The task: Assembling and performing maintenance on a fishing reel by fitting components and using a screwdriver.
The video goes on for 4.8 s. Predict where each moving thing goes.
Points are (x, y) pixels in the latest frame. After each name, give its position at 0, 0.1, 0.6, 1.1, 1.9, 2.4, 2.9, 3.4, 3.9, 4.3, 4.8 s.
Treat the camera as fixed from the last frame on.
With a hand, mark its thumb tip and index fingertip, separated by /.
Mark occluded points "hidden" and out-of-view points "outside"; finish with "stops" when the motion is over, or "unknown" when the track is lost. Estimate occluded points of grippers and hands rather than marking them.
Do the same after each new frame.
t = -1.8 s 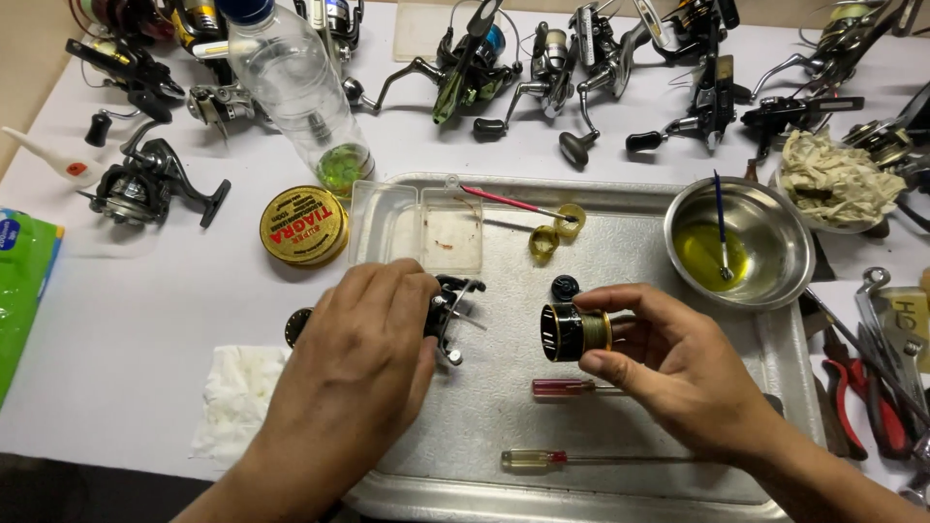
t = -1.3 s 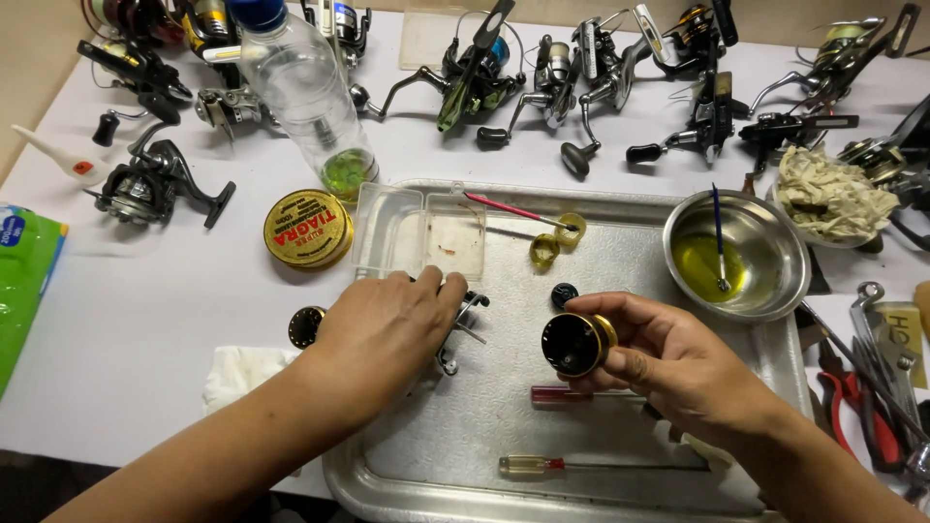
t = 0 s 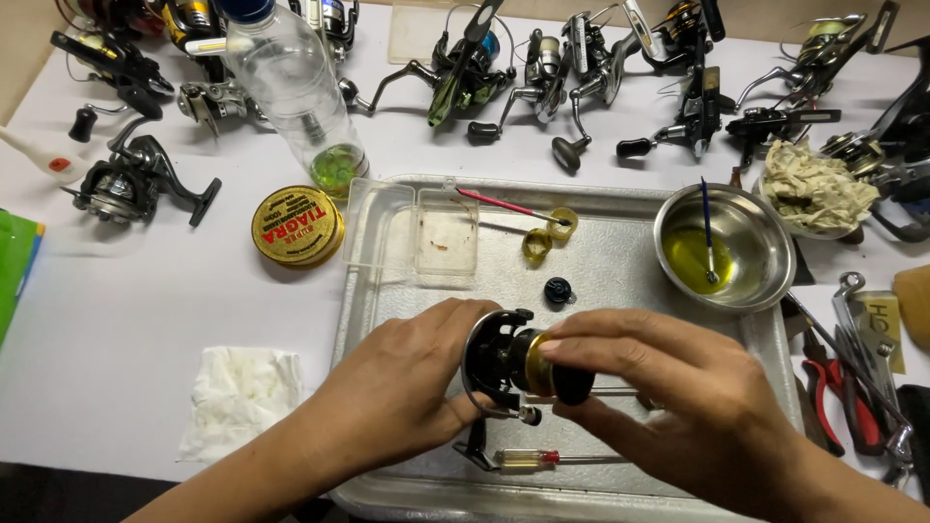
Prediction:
black fishing reel with gold handle: (487, 363) (468, 358) (481, 334) (499, 336) (492, 328) (494, 334) (493, 338) (494, 341) (492, 335) (496, 338) (504, 338)
black and gold spool: (552, 365) (575, 348) (596, 347) (591, 352) stops
tiny metal washer: (571, 298) (571, 298) (571, 298) (563, 301) (550, 306) (535, 323) (543, 335) (541, 342) (522, 327) hidden hidden
left hand: (492, 400)/(502, 318) (482, 394)/(482, 312) (501, 384)/(487, 306) (529, 394)/(505, 312) (517, 382)/(496, 309) (511, 381)/(498, 306) (509, 387)/(506, 305) (509, 390)/(508, 309) (514, 384)/(500, 311) (517, 382)/(506, 321) (516, 384)/(512, 319)
right hand: (554, 401)/(552, 356) (577, 387)/(576, 320) (583, 381)/(585, 330) (571, 295)/(575, 289) (573, 329)/(554, 307) (551, 332)/(533, 312) (559, 345)/(540, 325) (554, 350)/(543, 339) (526, 341)/(523, 315) (530, 345)/(536, 326) (544, 348)/(543, 331)

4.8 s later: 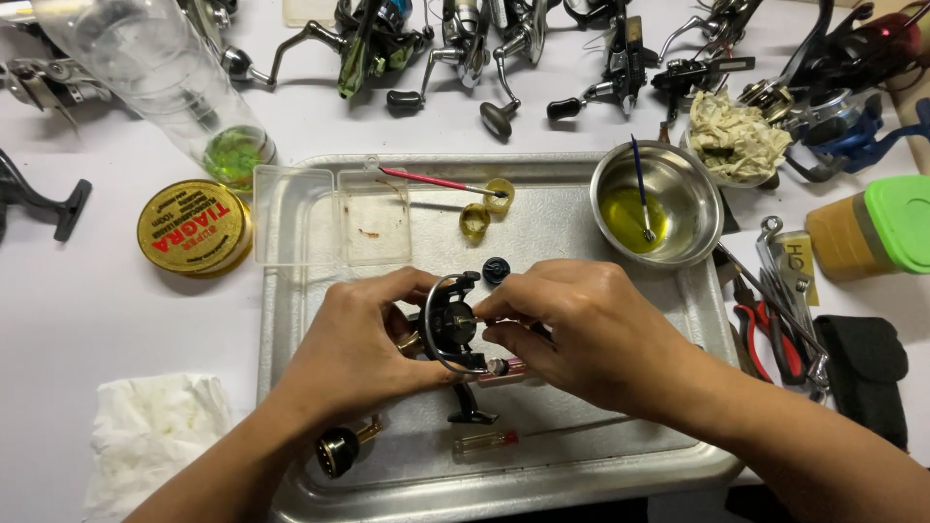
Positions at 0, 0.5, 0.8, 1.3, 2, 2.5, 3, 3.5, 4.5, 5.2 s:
black fishing reel with gold handle: (448, 325) (440, 331) (438, 337) (439, 338) (427, 320) (439, 328) (436, 341) (435, 330) (424, 324) (417, 318)
black and gold spool: (538, 330) (538, 330) (540, 327) (544, 321) (549, 314) (515, 321) (485, 347) (482, 338) (474, 319) (465, 307)
round black drag knob: (496, 270) (496, 270) (496, 270) (496, 270) (496, 270) (496, 270) (496, 270) (496, 270) (496, 270) (519, 288)
left hand: (465, 372)/(454, 303) (465, 379)/(451, 293) (461, 387)/(458, 299) (464, 402)/(466, 295) (453, 363)/(456, 291) (453, 387)/(459, 281) (453, 401)/(465, 292) (455, 397)/(461, 287) (449, 382)/(457, 286) (437, 356)/(453, 287)
right hand: (490, 332)/(486, 314) (490, 332)/(483, 319) (478, 349)/(476, 338) (473, 355)/(477, 337) (580, 336)/(529, 312) (530, 351)/(521, 303) (512, 362)/(481, 336) (500, 395)/(481, 296) (521, 253)/(516, 249) (519, 324)/(505, 262)

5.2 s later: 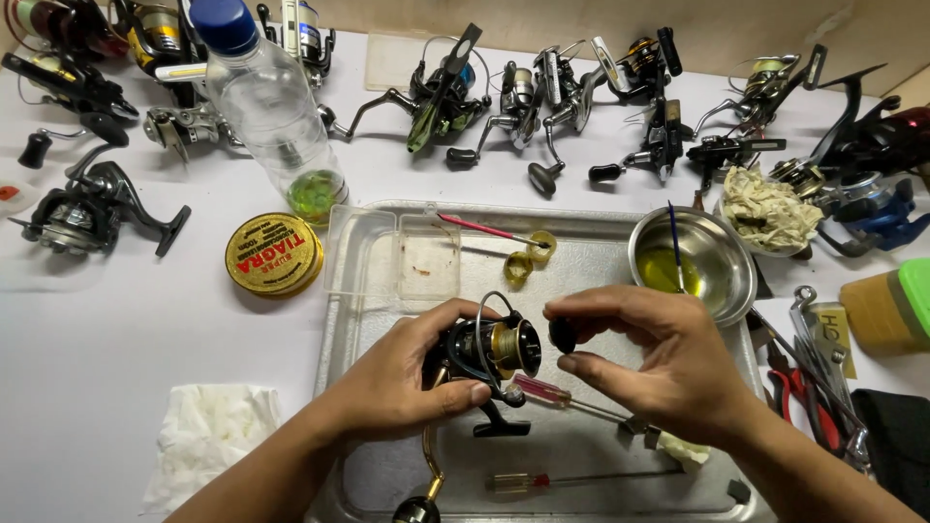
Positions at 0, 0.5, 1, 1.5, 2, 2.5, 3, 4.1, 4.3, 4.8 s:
black fishing reel with gold handle: (466, 353) (467, 358) (466, 360) (464, 360) (462, 363) (464, 363) (466, 365) (465, 372) (466, 370) (468, 364)
black and gold spool: (511, 347) (513, 349) (515, 353) stops
round black drag knob: (562, 334) (551, 347) (553, 350) (552, 350) (555, 356) (555, 355) (555, 353) (556, 365) (559, 365) (573, 348)
left hand: (485, 390)/(499, 328) (488, 393)/(499, 335) (491, 398)/(498, 343) (490, 397)/(499, 343) (492, 397)/(499, 343) (492, 397)/(500, 344) (495, 397)/(497, 344) (494, 404)/(501, 353) stops
right hand: (562, 368)/(551, 310) (548, 378)/(546, 341) (552, 382)/(552, 345) (556, 375)/(553, 336) (549, 385)/(557, 352) (563, 384)/(558, 347) (567, 378)/(559, 338) (564, 397)/(565, 384) (557, 390)/(566, 365) (593, 351)/(589, 327)

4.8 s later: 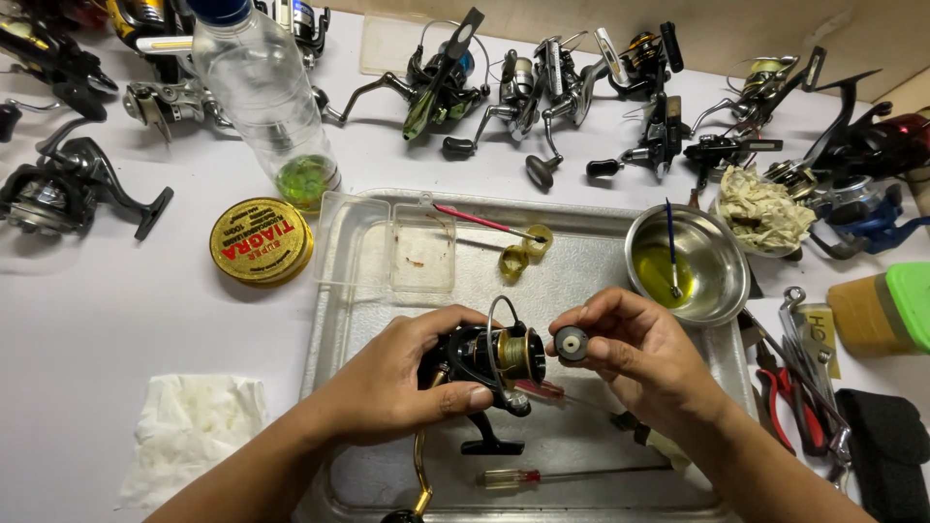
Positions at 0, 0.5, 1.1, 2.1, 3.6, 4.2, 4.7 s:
black fishing reel with gold handle: (465, 359) (469, 362) (469, 365) (469, 362) (471, 366) (479, 368) (483, 372)
black and gold spool: (516, 354) (520, 358) (518, 360) (519, 358) (524, 362) (529, 361) (534, 366)
round black drag knob: (571, 344) (558, 355) (559, 362) (560, 360) (574, 345) (568, 359) (566, 360)
left hand: (490, 396)/(498, 348) (495, 403)/(500, 336) (497, 405)/(497, 339) (500, 407)/(494, 337) (503, 415)/(492, 339) (508, 421)/(489, 343) (512, 429)/(494, 340)
right hand: (592, 348)/(587, 324) (562, 371)/(562, 345) (560, 382)/(566, 351) (563, 380)/(573, 356) (595, 343)/(587, 331) (583, 364)/(584, 350) (581, 376)/(582, 357)

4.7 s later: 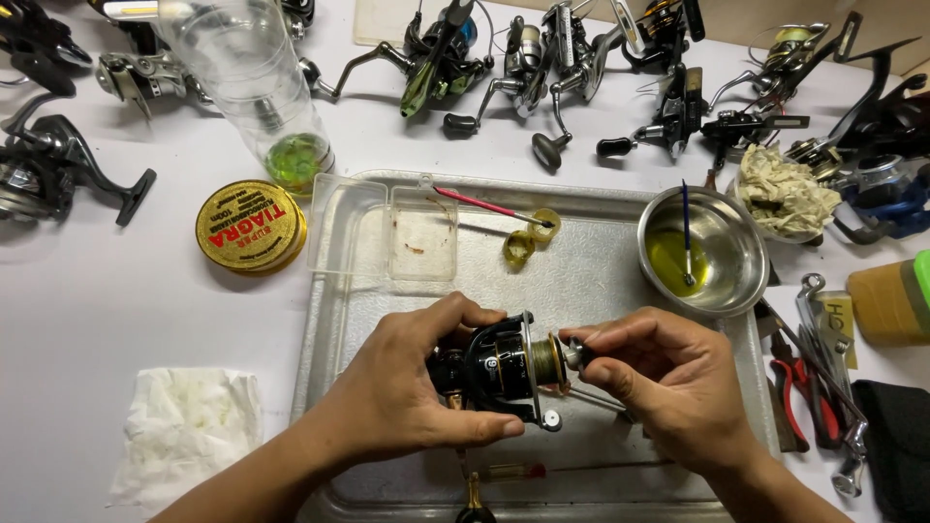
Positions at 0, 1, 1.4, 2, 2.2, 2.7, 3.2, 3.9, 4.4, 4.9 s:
round black drag knob: (575, 354) (578, 369) (569, 369) (570, 373) (570, 360) (565, 356) (566, 366) (574, 370) (578, 368) (580, 374)
left hand: (518, 431)/(499, 335) (512, 443)/(499, 336) (514, 438)/(501, 335) (515, 434)/(511, 341) (511, 415)/(506, 337) (504, 407)/(500, 333) (510, 418)/(510, 344) stops
right hand: (591, 372)/(592, 352) (591, 385)/(592, 360) (583, 378)/(584, 358) (576, 346)/(592, 389) (591, 359)/(568, 337) (586, 372)/(576, 343) (579, 348)/(575, 350) (595, 371)/(582, 350) (596, 378)/(589, 354) (593, 386)/(592, 358)

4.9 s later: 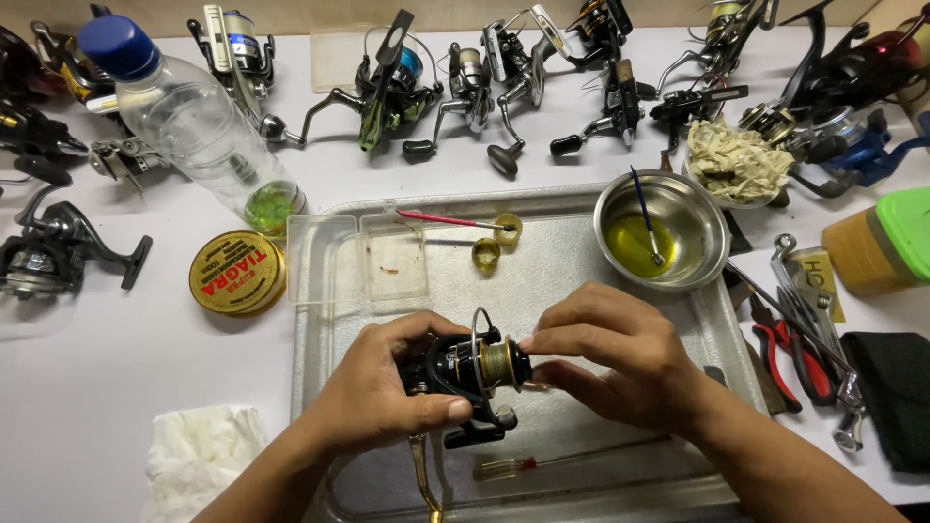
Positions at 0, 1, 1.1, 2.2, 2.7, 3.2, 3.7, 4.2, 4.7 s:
black fishing reel with gold handle: (443, 372) (447, 365) (444, 368) (446, 370) (444, 365) (451, 350) (494, 344) (508, 362) (533, 339)
black and gold spool: (494, 363) (495, 358) (497, 359) (494, 360) (494, 356) (490, 329) (505, 293) (508, 322) (537, 297)
round black drag knob: (520, 363) (520, 357) (524, 358) (523, 359) (523, 356) (510, 323) (506, 273) (512, 303) (541, 279)
left hand: (467, 409)/(469, 350) (468, 403)/(468, 346) (471, 405)/(470, 345) (466, 404)/(475, 347) (469, 398)/(472, 351) (467, 378)/(487, 325) (444, 333)/(473, 304) (457, 390)/(436, 393) (474, 495)/(461, 464)
right hand: (533, 373)/(530, 348) (541, 353)/(535, 341) (540, 360)/(539, 345) (539, 363)/(534, 346) (537, 359)/(532, 346) (550, 340)/(534, 325) (576, 392)/(557, 413) (556, 415)/(548, 434) (594, 416)/(580, 429)

